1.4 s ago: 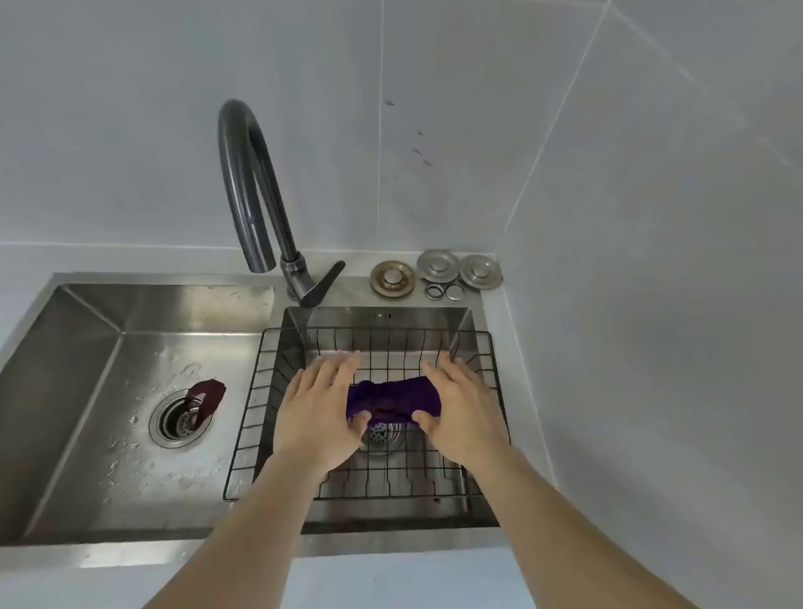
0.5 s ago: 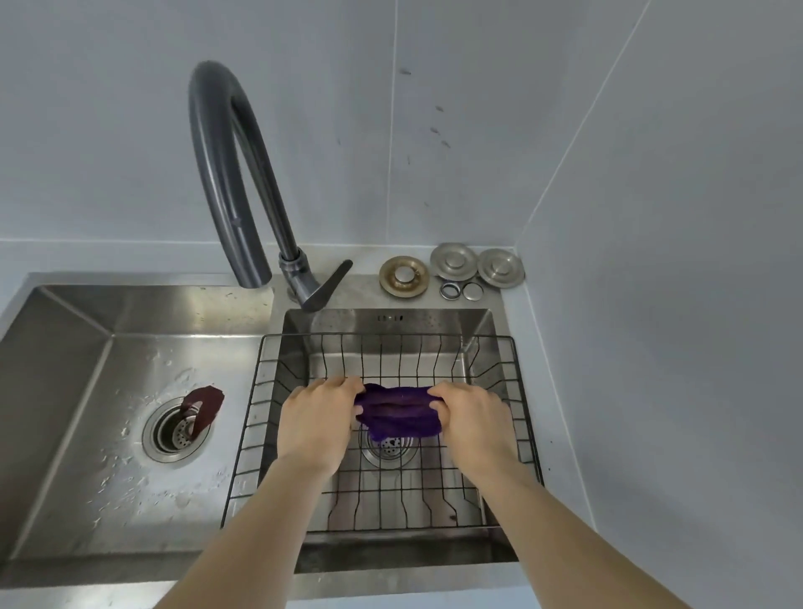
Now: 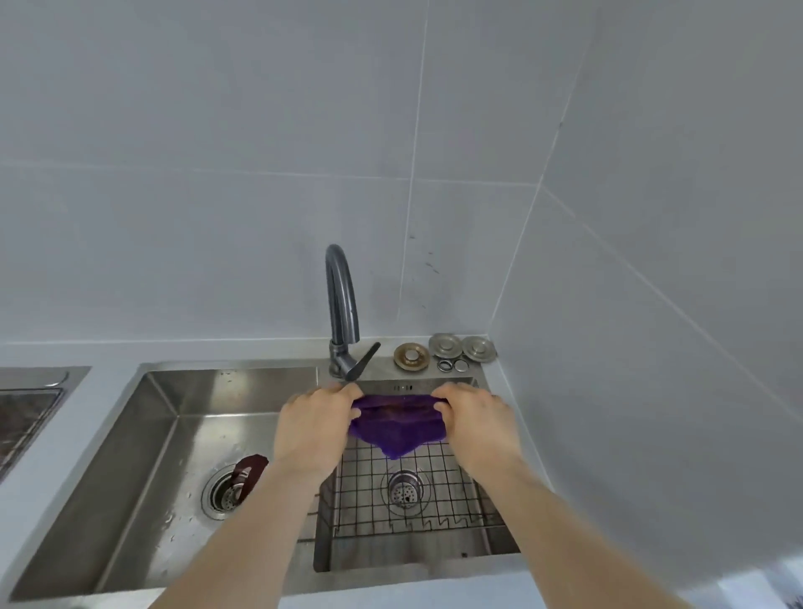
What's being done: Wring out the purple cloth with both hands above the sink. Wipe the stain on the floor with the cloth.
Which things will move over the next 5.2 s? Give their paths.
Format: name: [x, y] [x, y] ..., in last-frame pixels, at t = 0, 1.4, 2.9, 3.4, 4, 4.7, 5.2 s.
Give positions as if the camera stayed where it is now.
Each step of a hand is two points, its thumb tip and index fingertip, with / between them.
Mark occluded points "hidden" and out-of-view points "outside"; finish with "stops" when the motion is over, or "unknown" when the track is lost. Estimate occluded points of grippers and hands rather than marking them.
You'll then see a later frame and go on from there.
purple cloth: [398, 422] outside outside outside outside outside outside
left hand: [359, 401]/[362, 389] outside outside outside outside stops
right hand: [440, 395]/[432, 394] outside outside outside outside outside outside

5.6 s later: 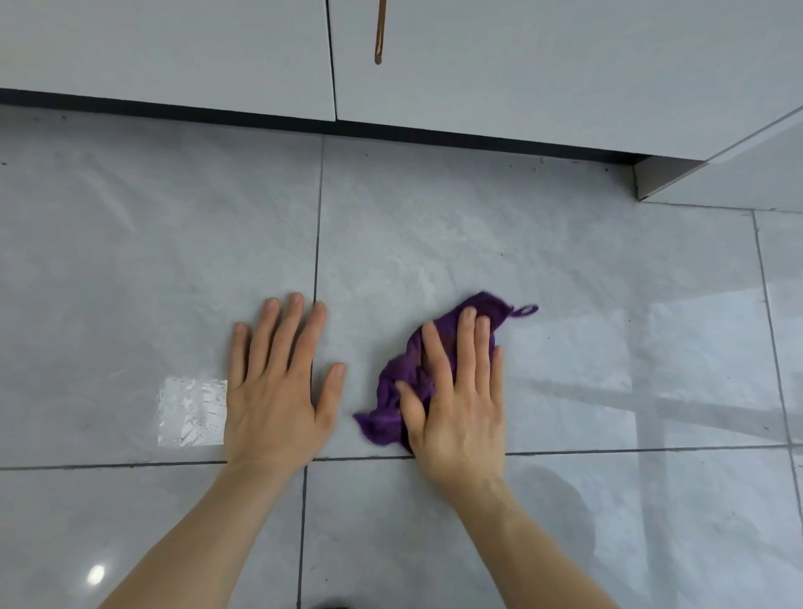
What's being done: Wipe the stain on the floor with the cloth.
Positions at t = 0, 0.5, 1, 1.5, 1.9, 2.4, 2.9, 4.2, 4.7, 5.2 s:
purple cloth: [433, 367] [470, 313] [419, 407] [464, 434] [554, 346] [590, 343] [443, 418] [450, 501] [474, 524] [474, 537]
left hand: [331, 364]/[309, 306] [331, 365]/[309, 307] [331, 364]/[310, 307] [392, 420]/[383, 353] [376, 375]/[354, 317] [371, 381]/[348, 319] [369, 381]/[350, 319] [407, 563]/[412, 539] [437, 565]/[447, 528] [370, 444]/[370, 382]
right hand: [408, 377]/[437, 327] [448, 314]/[490, 279] [391, 417]/[422, 362] [433, 438]/[478, 385] [532, 341]/[572, 302] [566, 336]/[625, 317] [411, 427]/[456, 374] [494, 529]/[478, 501] [516, 546]/[509, 518] [407, 508]/[486, 455]

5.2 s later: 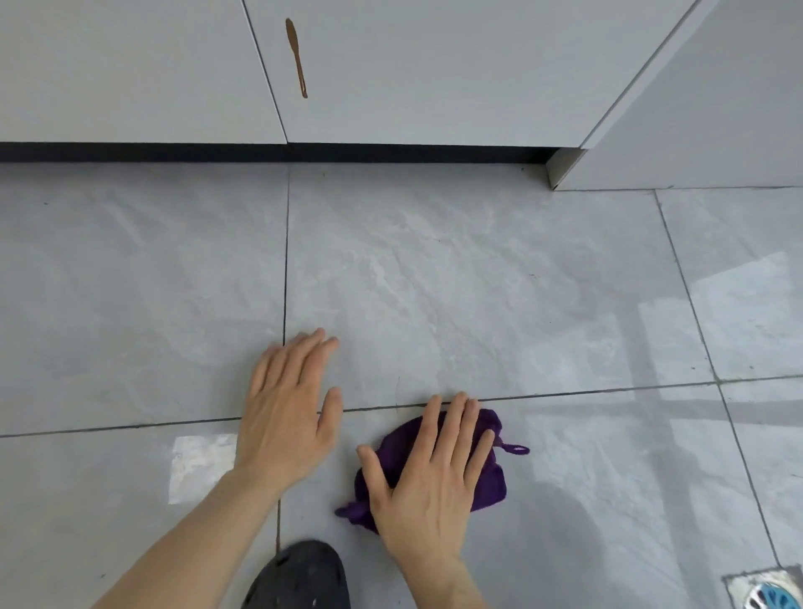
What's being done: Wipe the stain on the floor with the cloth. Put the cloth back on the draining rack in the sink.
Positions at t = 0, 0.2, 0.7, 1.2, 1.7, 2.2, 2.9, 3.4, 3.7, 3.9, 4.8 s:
purple cloth: [427, 467] [426, 467] [418, 315] [434, 399] [476, 411] [484, 402] [478, 426] [437, 498] [460, 493] [584, 490] hidden
left hand: [331, 390]/[329, 342] [333, 362]/[312, 314] [332, 361]/[310, 314] [331, 360]/[310, 314] [333, 361]/[310, 314] [335, 358]/[313, 314] [441, 473]/[453, 418] [421, 506]/[424, 475] [432, 507]/[435, 458] [515, 536]/[509, 416] unknown
right hand: [366, 444]/[436, 401] [373, 441]/[432, 396] [384, 287]/[419, 257] [398, 378]/[421, 336] [436, 391]/[464, 351] [442, 427]/[497, 360] [485, 469]/[487, 404] [474, 534]/[472, 511] [510, 506]/[499, 475] [722, 512]/[662, 434] unknown

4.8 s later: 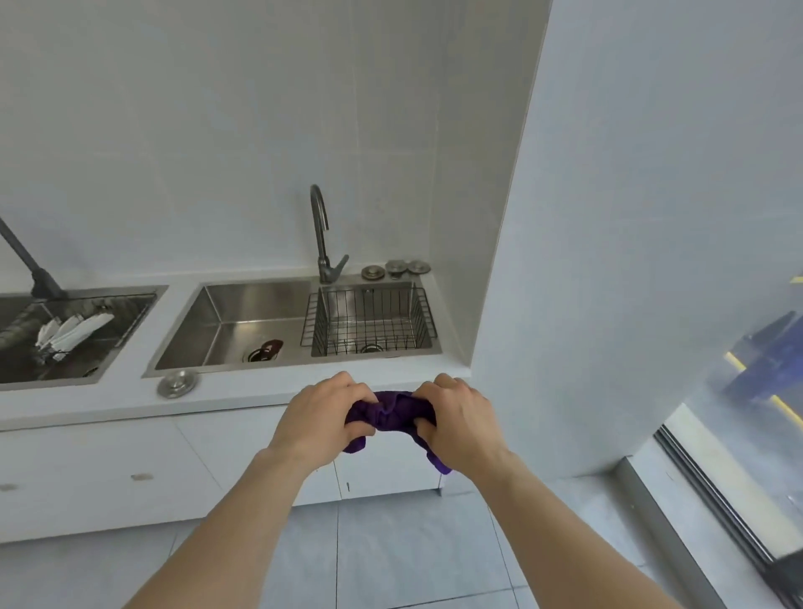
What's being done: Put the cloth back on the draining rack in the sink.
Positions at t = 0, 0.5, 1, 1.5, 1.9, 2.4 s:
purple cloth: [394, 413] [355, 314] [335, 270] [354, 271] [365, 300] [368, 324]
left hand: [373, 423]/[378, 404] [340, 322]/[343, 302] [321, 278]/[324, 259] [340, 278]/[346, 264] [351, 304]/[359, 294] [353, 330]/[358, 319]
right hand: [422, 414]/[415, 398] [381, 312]/[375, 300] [353, 270]/[350, 256] [365, 272]/[364, 262] [375, 302]/[374, 294] [376, 324]/[376, 317]

